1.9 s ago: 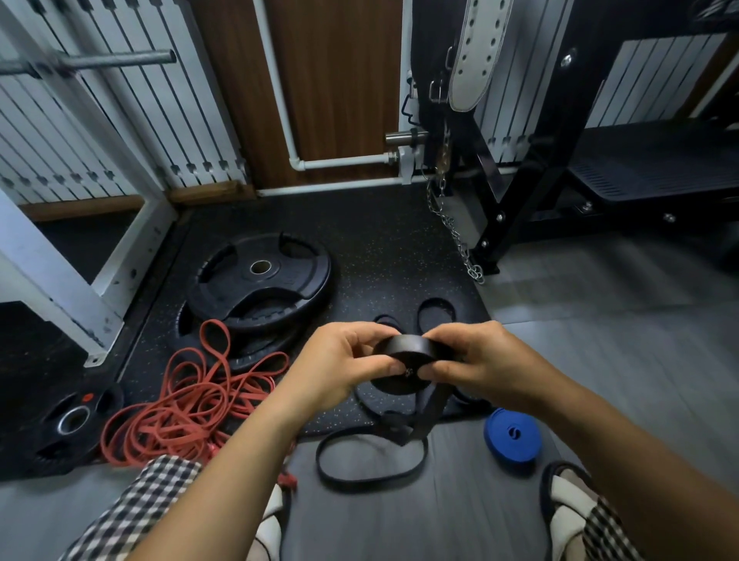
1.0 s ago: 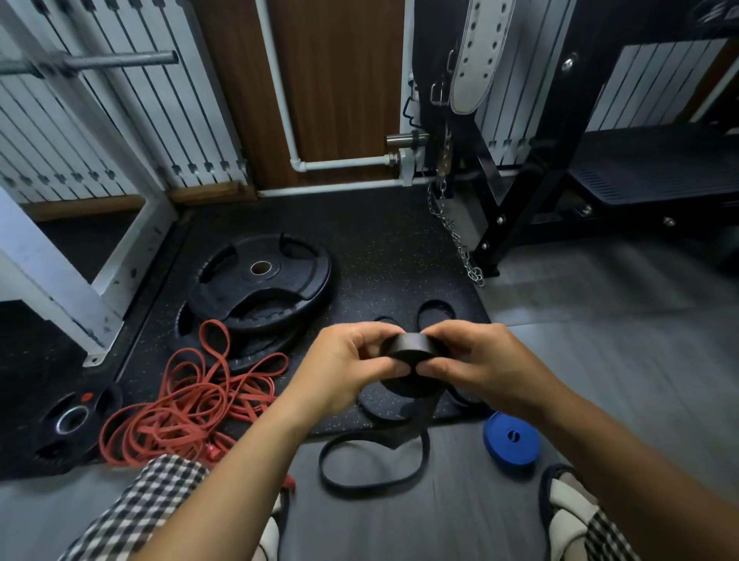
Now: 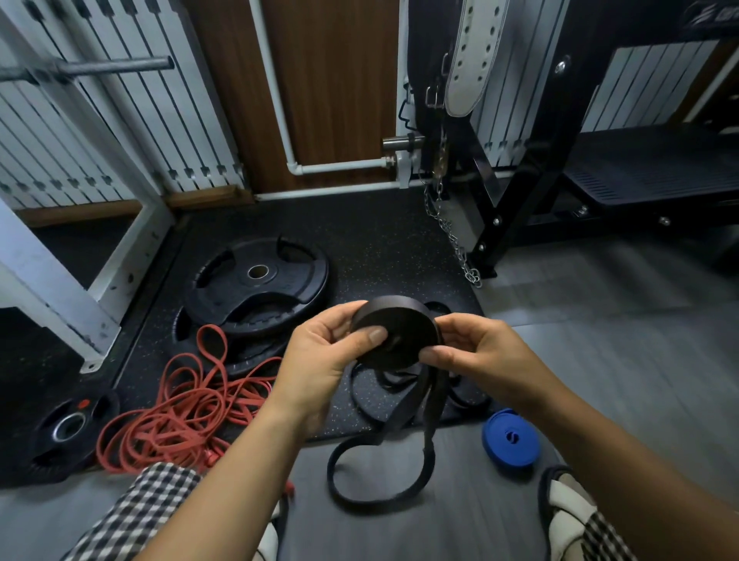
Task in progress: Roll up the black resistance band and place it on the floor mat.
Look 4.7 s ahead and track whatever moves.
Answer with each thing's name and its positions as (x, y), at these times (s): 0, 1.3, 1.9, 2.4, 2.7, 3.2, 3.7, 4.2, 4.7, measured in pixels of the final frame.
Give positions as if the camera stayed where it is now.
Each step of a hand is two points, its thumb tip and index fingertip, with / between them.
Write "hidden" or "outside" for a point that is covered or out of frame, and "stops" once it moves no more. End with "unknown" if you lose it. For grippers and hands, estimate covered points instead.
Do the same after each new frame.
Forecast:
black resistance band: (396, 338) (399, 354) (396, 341) (400, 359) (400, 349) (396, 346) (400, 373) (397, 349) (407, 374)
left hand: (385, 337)/(387, 305) (396, 353)/(393, 310) (380, 330)/(379, 302) (407, 345)/(407, 321) (390, 335)/(393, 309) (393, 334)/(394, 309) (413, 368)/(408, 323) (390, 335)/(390, 314) (420, 378)/(419, 351)

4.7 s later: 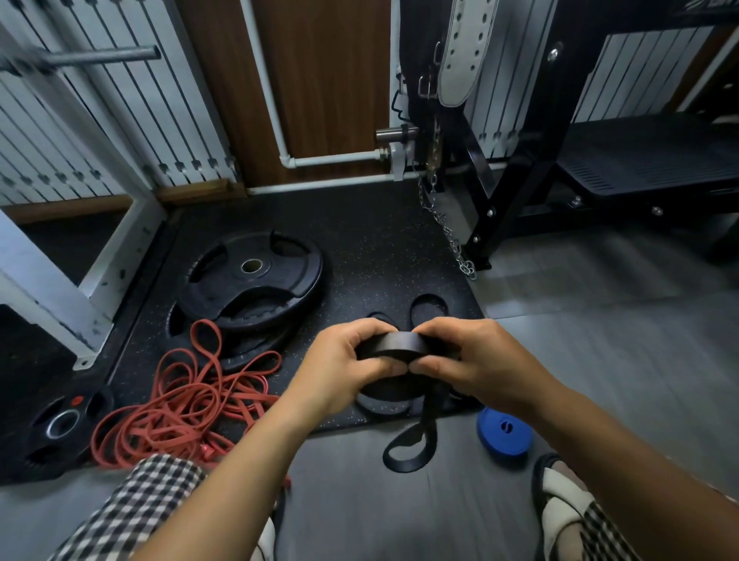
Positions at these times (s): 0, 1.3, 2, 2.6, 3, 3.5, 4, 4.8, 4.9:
black resistance band: (398, 364) (381, 351) (302, 309) (253, 319) (263, 325) (363, 370) (350, 370) (339, 334) (338, 335)
left hand: (411, 368)/(410, 341) (387, 317)/(383, 296) (290, 265)/(291, 251) (222, 273)/(223, 265) (239, 279)/(239, 271) (379, 346)/(382, 325) (371, 338)/(365, 323) (317, 289)/(313, 283) (313, 288)/(311, 283)
right hand: (407, 361)/(403, 337) (405, 358)/(402, 329) (423, 411)/(416, 388) (493, 343)/(489, 338) (533, 316)/(532, 334) (457, 360)/(451, 346) (375, 352)/(365, 343) (373, 334)/(354, 326) (370, 335)/(353, 325)

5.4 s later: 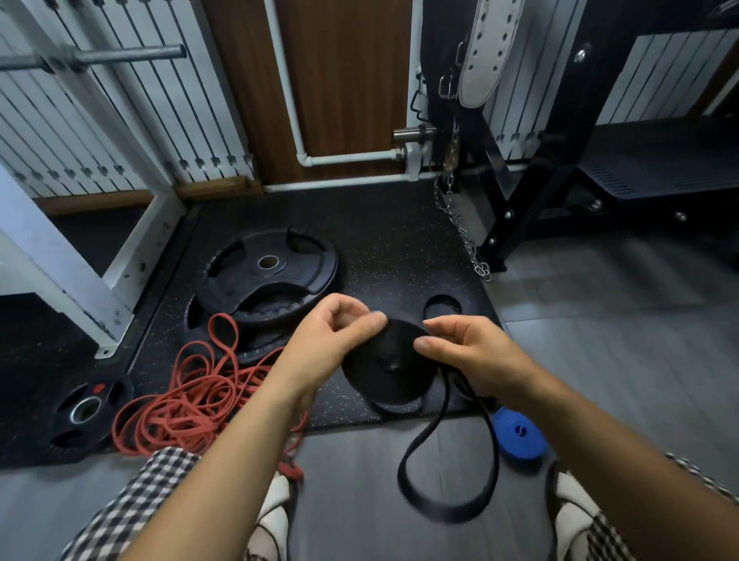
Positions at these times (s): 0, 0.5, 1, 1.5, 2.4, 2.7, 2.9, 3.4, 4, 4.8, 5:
black resistance band: (389, 362) (401, 354) (414, 356) (416, 385) (413, 389) (411, 356) (404, 343) (411, 341) (422, 363) (452, 439) (456, 462)
left hand: (388, 315)/(377, 312) (400, 327)/(399, 321) (400, 324)/(404, 316) (429, 339)/(422, 349) (431, 356)/(429, 343) (401, 311)/(405, 318) (382, 300)/(392, 306) (370, 297)/(402, 314) (398, 318)/(406, 331) (433, 399)/(440, 419) (440, 439)/(444, 451)
right hand: (411, 345)/(402, 342) (422, 348)/(413, 329) (436, 338)/(424, 329) (428, 357)/(420, 343) (434, 371)/(423, 359) (443, 337)/(431, 332) (440, 327)/(423, 328) (436, 335)/(425, 317) (459, 338)/(451, 314) (465, 435)/(479, 417) (467, 456)/(475, 442)

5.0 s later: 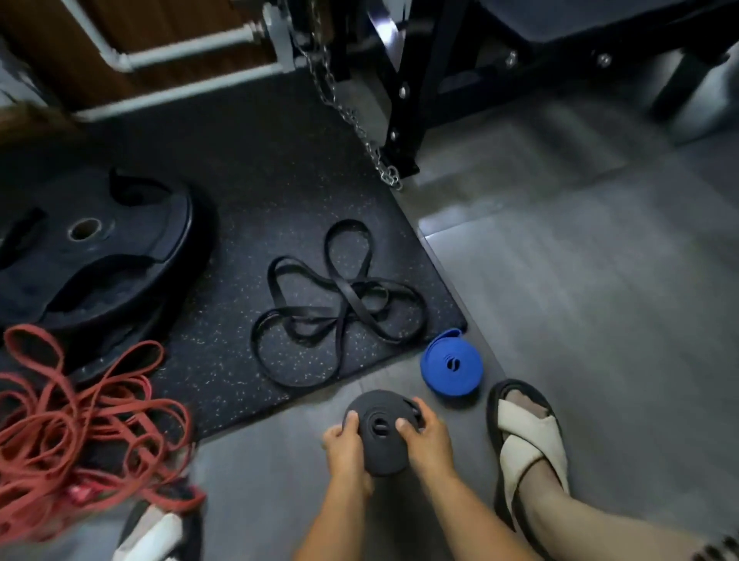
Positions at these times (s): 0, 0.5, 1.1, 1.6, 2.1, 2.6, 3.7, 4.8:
black resistance band: (382, 430) (381, 396) (379, 386) (383, 398) stops
black resistance band: (339, 304) (339, 304) (339, 304) (328, 300) (246, 323) (100, 409) (155, 329) (169, 333)
left hand: (357, 413)/(366, 423) (403, 426)/(353, 382) (384, 397)/(370, 371) (358, 394)/(332, 361) (174, 318)/(151, 263) unknown
right hand: (393, 422)/(402, 399) (391, 382)/(401, 359) (392, 381)/(405, 348) (365, 339)/(370, 324) (177, 308)/(143, 283) unknown

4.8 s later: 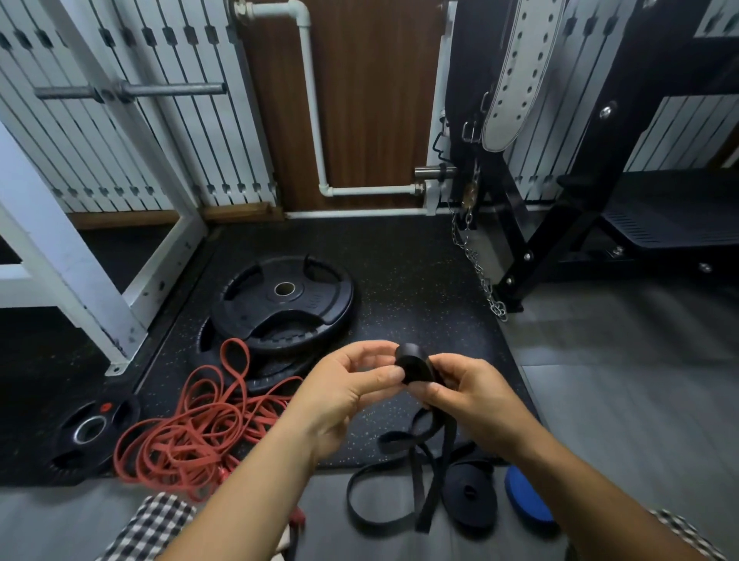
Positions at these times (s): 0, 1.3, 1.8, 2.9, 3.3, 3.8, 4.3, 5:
black resistance band: (416, 369) (417, 361) (414, 362) (416, 379) (419, 355) (414, 380) (412, 348) (420, 348)
left hand: (405, 373)/(402, 348) (417, 374)/(416, 345) (415, 379)/(410, 346) (411, 386)/(427, 358) (414, 361)/(414, 334) (410, 384)/(425, 351) (408, 353)/(407, 325) (410, 355)/(413, 326)
right hand: (404, 385)/(405, 383) (418, 362)/(416, 343) (421, 366)/(412, 351) (421, 383)/(413, 363) (425, 361)/(426, 332) (425, 387)/(416, 365) (422, 364)/(419, 335) (434, 377)/(431, 346)

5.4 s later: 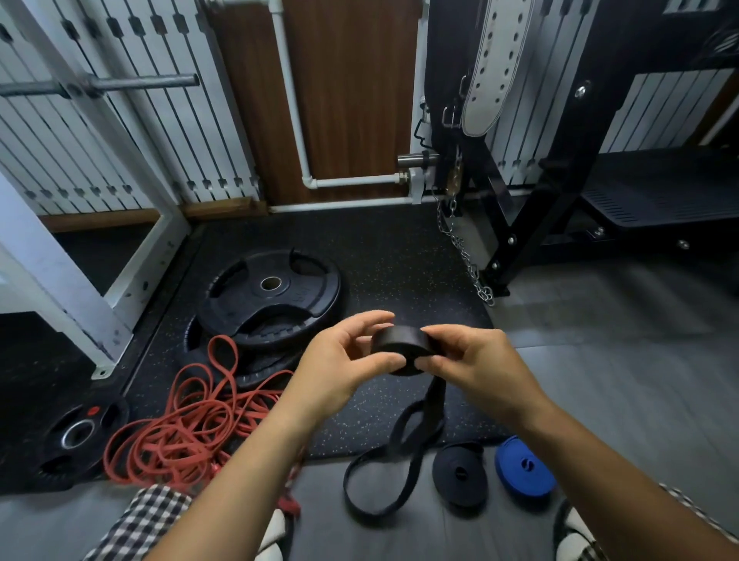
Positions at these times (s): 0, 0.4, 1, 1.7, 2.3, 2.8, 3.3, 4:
black resistance band: (403, 349) (398, 337) (400, 369) (393, 332) (396, 359) (397, 343) (390, 348) (383, 363)
left hand: (400, 359)/(402, 319) (391, 339)/(390, 308) (401, 372)/(413, 337) (381, 330)/(377, 299) (390, 358)/(400, 335) (385, 349)/(385, 314) (384, 348)/(381, 314) (387, 355)/(390, 311)
right hand: (415, 361)/(405, 338) (413, 365)/(409, 339) (411, 371)/(403, 349) (417, 351)/(410, 322) (407, 359)/(401, 339) (411, 346)/(405, 322) (403, 364)/(400, 334) (403, 364)/(390, 344)

